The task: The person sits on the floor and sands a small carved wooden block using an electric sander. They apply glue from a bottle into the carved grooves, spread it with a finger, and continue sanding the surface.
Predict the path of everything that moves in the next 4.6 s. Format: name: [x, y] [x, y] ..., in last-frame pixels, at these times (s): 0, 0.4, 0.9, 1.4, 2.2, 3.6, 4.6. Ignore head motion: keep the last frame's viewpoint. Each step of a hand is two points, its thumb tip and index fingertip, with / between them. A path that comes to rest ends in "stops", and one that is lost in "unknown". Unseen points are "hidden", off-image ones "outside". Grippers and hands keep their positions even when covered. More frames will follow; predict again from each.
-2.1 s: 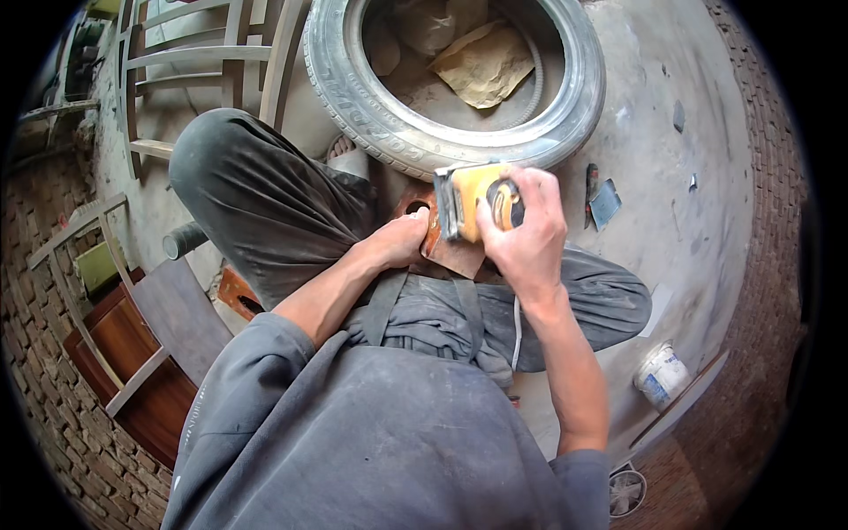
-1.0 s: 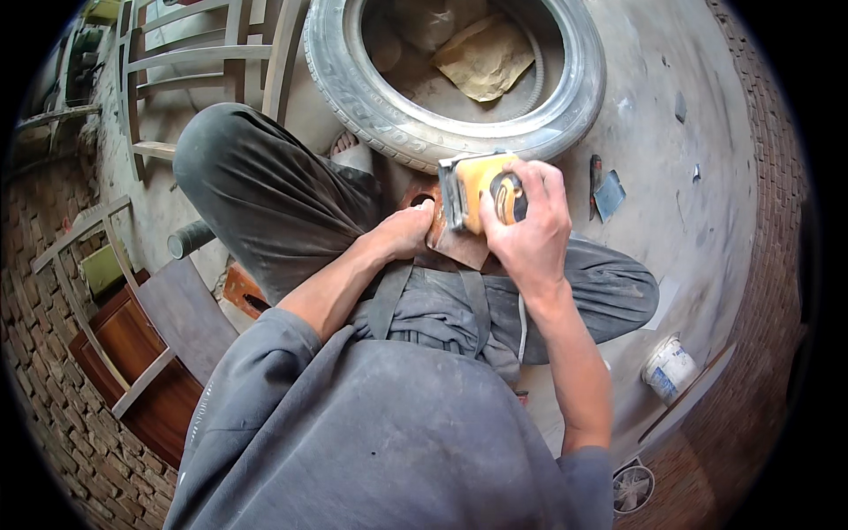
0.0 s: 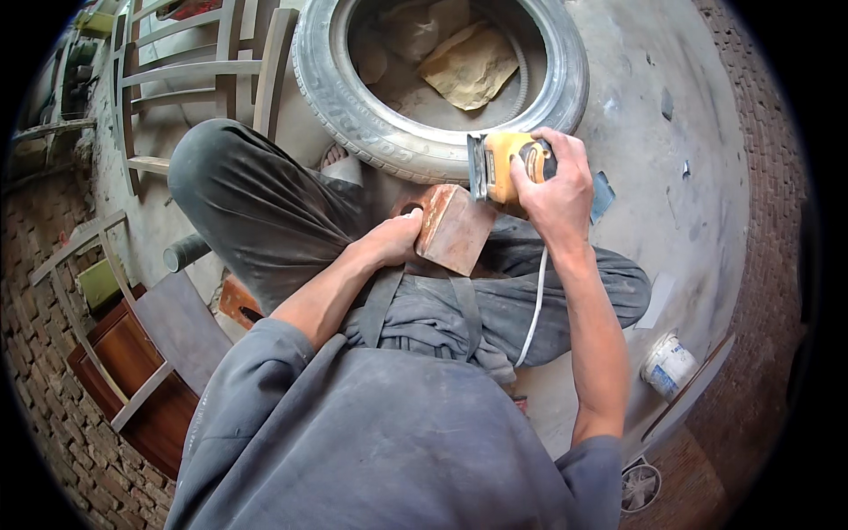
yellow electric palm sander: [509, 168] [477, 191] [477, 185] [468, 200] [459, 211] [460, 223] [448, 232]
reddish-brown wooden box with oval slot: [448, 228] [442, 231] [442, 234] [439, 237] [431, 239] [432, 219] [425, 217]
right hand: [519, 159]/[538, 134] [490, 186]/[505, 160] [492, 178]/[505, 149] [483, 195]/[496, 165] [474, 211]/[485, 181] [481, 243]/[478, 212] [467, 258]/[461, 228]

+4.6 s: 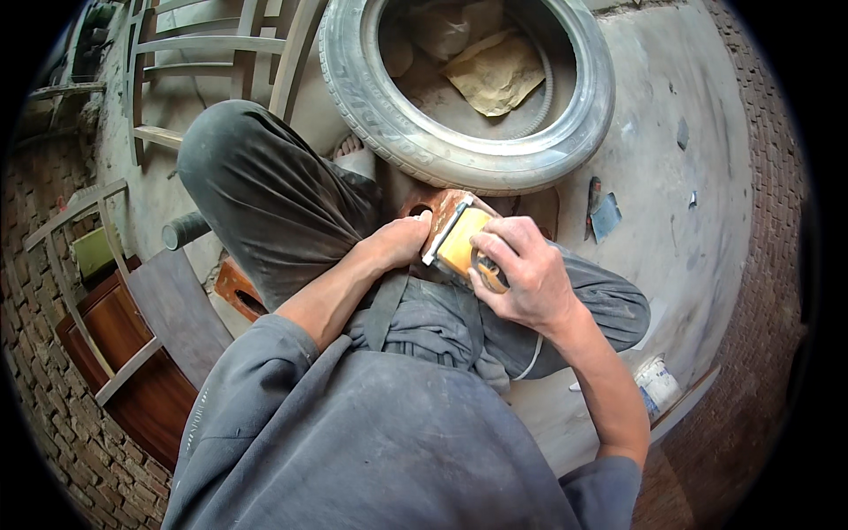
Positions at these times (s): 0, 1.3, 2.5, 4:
yellow electric palm sander: [465, 242] [472, 234] [511, 191] hidden
reddish-brown wooden box with oval slot: [436, 220] [441, 224] [455, 231] [465, 265]
left hand: [428, 247]/[422, 227] [429, 248]/[422, 227] [435, 252]/[427, 223] [399, 293]/[450, 246]
right hand: [480, 271]/[480, 242] [491, 257]/[493, 225] [522, 176]/[533, 146] [550, 302]/[559, 300]

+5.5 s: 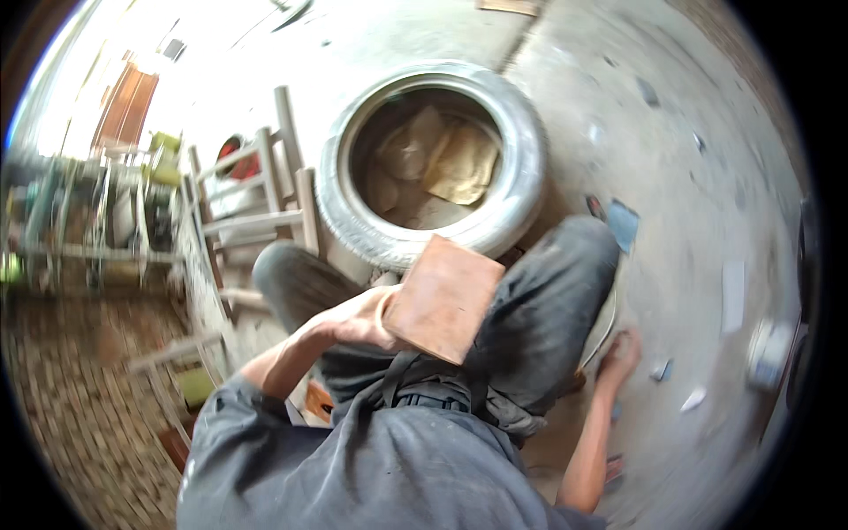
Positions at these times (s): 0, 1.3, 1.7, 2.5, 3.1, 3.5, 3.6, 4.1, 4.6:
reddish-brown wooden box with oval slot: [443, 299] [424, 323] [414, 325] [413, 313] [435, 312] [429, 323] stops
left hand: [404, 351]/[430, 298] [389, 365]/[417, 322] [370, 368]/[407, 317] [362, 278]/[397, 278] [385, 276]/[424, 313] [392, 292]/[421, 332] [389, 291]/[421, 330] stops
right hand: [615, 331]/[627, 326] [400, 312]/[387, 274] [545, 251]/[547, 241] [557, 293]/[556, 295] [545, 252]/[543, 239] [414, 298]/[397, 284] [418, 310]/[397, 287] [404, 332]/[395, 288] [406, 337]/[393, 293]

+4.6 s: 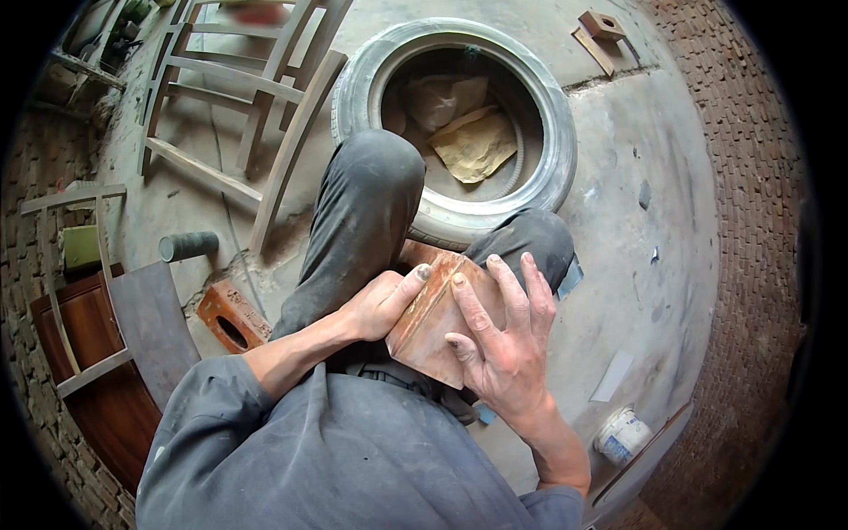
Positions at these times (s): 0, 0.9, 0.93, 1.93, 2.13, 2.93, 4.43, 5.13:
left hand: [422, 266]/[424, 311] [419, 261]/[423, 310] [418, 261]/[422, 310] [418, 257]/[429, 305] [417, 258]/[429, 306] [418, 255]/[428, 305] [415, 256]/[426, 301] [408, 261]/[419, 291]
right hand: [449, 336]/[457, 287] [439, 345]/[447, 291] [438, 345]/[446, 290] [424, 367]/[430, 309] [423, 374]/[429, 316] [405, 383]/[410, 326] [435, 340]/[443, 272] [471, 337]/[486, 292]

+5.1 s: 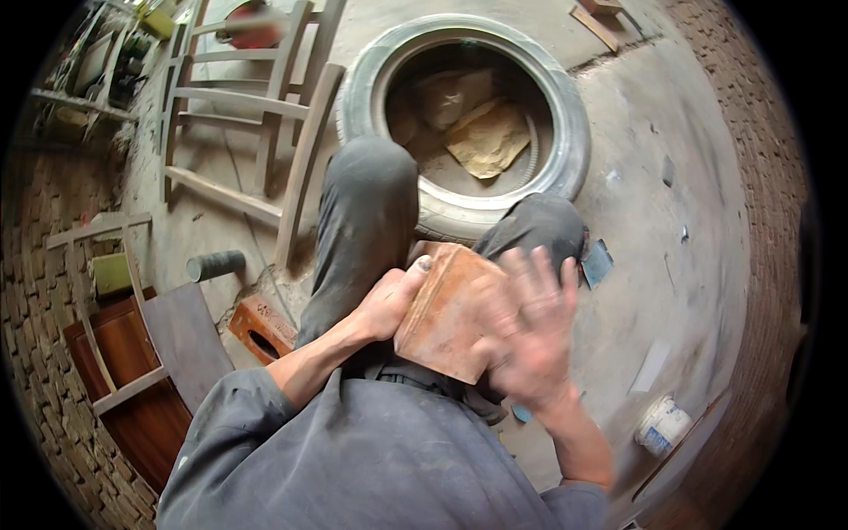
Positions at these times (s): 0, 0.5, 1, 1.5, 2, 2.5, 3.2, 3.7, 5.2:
reddish-brown wooden box with oval slot: [448, 310] [417, 310] [447, 311] [454, 306] [453, 318] [447, 323] [448, 324] stops
small white glue bottle: hidden [533, 291] [550, 293] [562, 305] [599, 341] [515, 346] [515, 343] [514, 348] [500, 367]
left hand: [417, 263]/[435, 292] [379, 262]/[410, 281] [409, 258]/[426, 303] [416, 257]/[431, 304] [424, 267]/[421, 314] [430, 276]/[425, 321] [434, 287]/[426, 327] stops
right hand: [482, 335]/[491, 288] [535, 302]/[547, 304] [538, 285]/[548, 285] [546, 290]/[553, 286] [575, 340]/[592, 314] [499, 361]/[517, 329] [504, 358]/[519, 319] [505, 359]/[516, 322] [489, 376]/[500, 341]

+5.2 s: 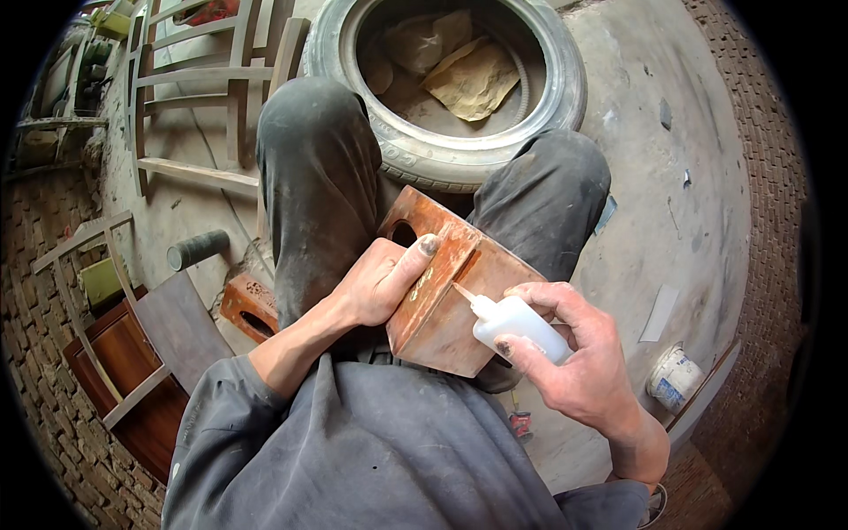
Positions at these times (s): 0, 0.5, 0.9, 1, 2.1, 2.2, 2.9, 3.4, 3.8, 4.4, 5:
reddish-brown wooden box with oval slot: [456, 285] [458, 284] [457, 283] [457, 283] [459, 277] [458, 277] [455, 284] [452, 284] [454, 283] [461, 268] [463, 268]
small white glue bottle: [519, 330] [509, 341] [516, 328] [513, 331] [486, 366] [486, 366] [515, 326] [528, 306] [518, 321] [492, 354] [485, 362]
left hand: [432, 239]/[428, 289] [430, 239]/[426, 288] [430, 237]/[431, 286] [431, 237]/[430, 286] [428, 233]/[428, 284] [427, 233]/[427, 284] [426, 234]/[425, 286] [425, 234]/[426, 286] [427, 233]/[429, 284] [431, 220]/[430, 276] [433, 220]/[432, 277]
right hand: [506, 341]/[515, 298] [497, 353]/[506, 308] [503, 341]/[513, 298] [501, 343]/[511, 301] [475, 380]/[481, 340] [475, 383]/[479, 342] [502, 339]/[512, 296] [518, 313]/[525, 272] [508, 332]/[515, 289] [482, 365]/[485, 323] [475, 373]/[480, 331]

